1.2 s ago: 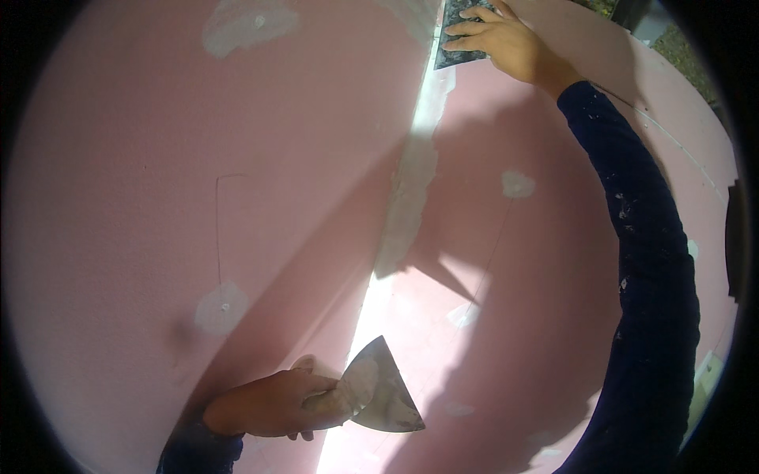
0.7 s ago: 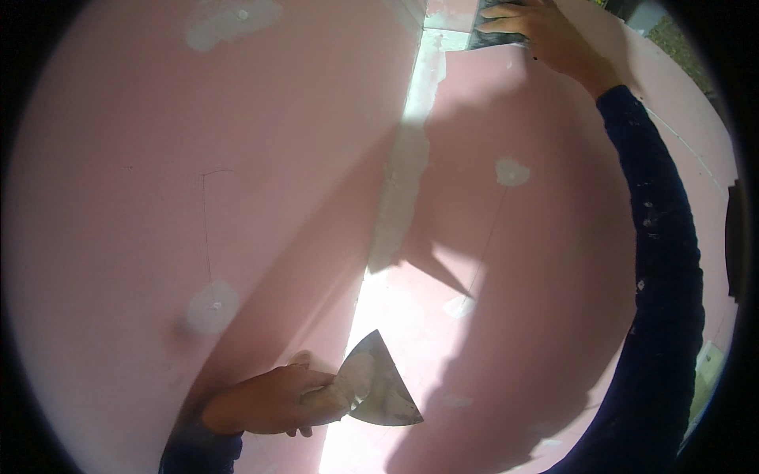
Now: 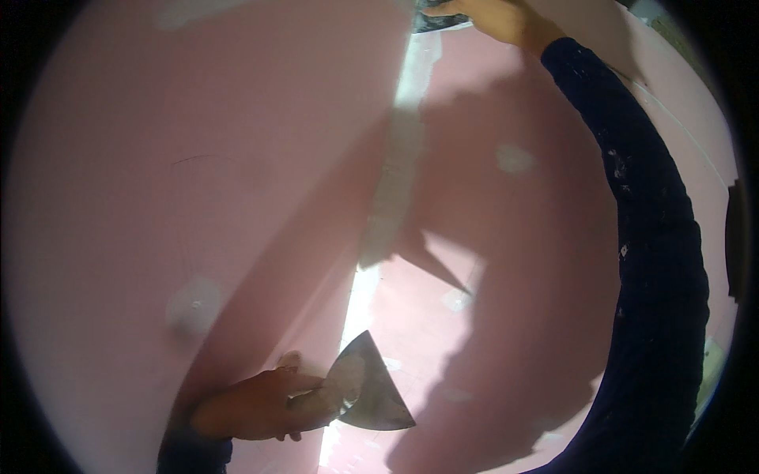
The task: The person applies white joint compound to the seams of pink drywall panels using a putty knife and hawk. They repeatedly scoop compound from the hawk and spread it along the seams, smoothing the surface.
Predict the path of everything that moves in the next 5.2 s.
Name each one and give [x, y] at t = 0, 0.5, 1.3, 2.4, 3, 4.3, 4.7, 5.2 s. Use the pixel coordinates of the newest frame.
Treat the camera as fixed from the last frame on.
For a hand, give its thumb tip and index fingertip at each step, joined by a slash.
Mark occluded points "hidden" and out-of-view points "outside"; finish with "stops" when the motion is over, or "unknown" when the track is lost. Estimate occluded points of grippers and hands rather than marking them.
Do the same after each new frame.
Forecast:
dark rectangular scraper blade: [442, 12] [531, 25] [414, 320] [474, 10] [548, 31] outside [540, 18] outside
wide putty knife with handle: [352, 391] [348, 391] [363, 370] [380, 406] [368, 426] [373, 418] [362, 425] [373, 422]
left hand: [332, 414]/[327, 397] [324, 414]/[323, 398] [347, 403]/[337, 380] [360, 447]/[344, 425] [349, 462]/[337, 442] [349, 456]/[338, 435] [342, 459]/[330, 435] [348, 461]/[340, 430]
right hand: outside [540, 46]/[519, 32] [442, 364]/[405, 372] [500, 22]/[461, 23] [562, 35]/[547, 33] outside [563, 15]/[559, 23] [500, 9]/[505, 14]

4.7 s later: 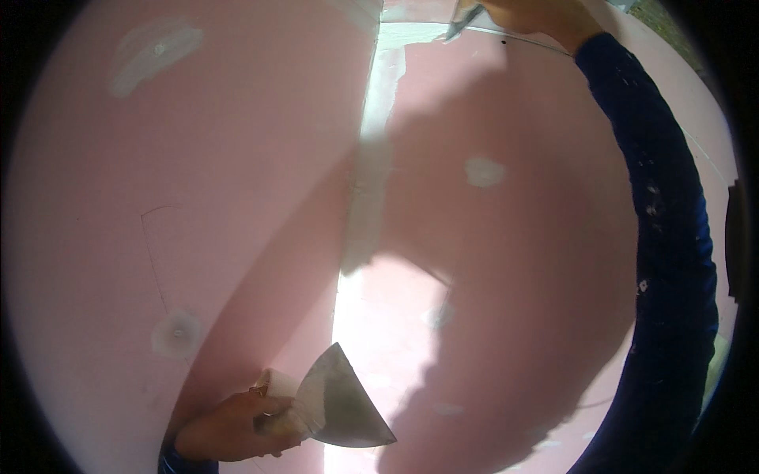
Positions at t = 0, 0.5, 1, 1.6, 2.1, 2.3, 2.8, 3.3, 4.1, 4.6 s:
dark rectangular scraper blade: [466, 15] [406, 11] [407, 54] [492, 65] [486, 70] [527, 52] [537, 50] [485, 37] [489, 56] [556, 76]
wide putty knife with handle: [324, 406] [332, 403] [332, 405] [324, 406] [321, 407] [319, 404] [318, 409] [324, 415] [316, 415] [303, 417]
left hand: [300, 435]/[296, 416] [305, 437]/[304, 411] [304, 439]/[304, 414] [300, 437]/[298, 417] [300, 435]/[294, 422] [299, 433]/[293, 418] [291, 442]/[291, 424] [291, 453]/[288, 420] [295, 443]/[288, 423] [276, 440]/[269, 413]
right hand: [487, 7]/[487, 16] [429, 15]/[437, 19] [420, 59]/[419, 62] [469, 71]/[459, 51] [459, 77]/[455, 63] [509, 65]/[495, 37] [511, 60]/[505, 34] [458, 48]/[455, 32] [469, 73]/[456, 55] [541, 89]/[526, 57]

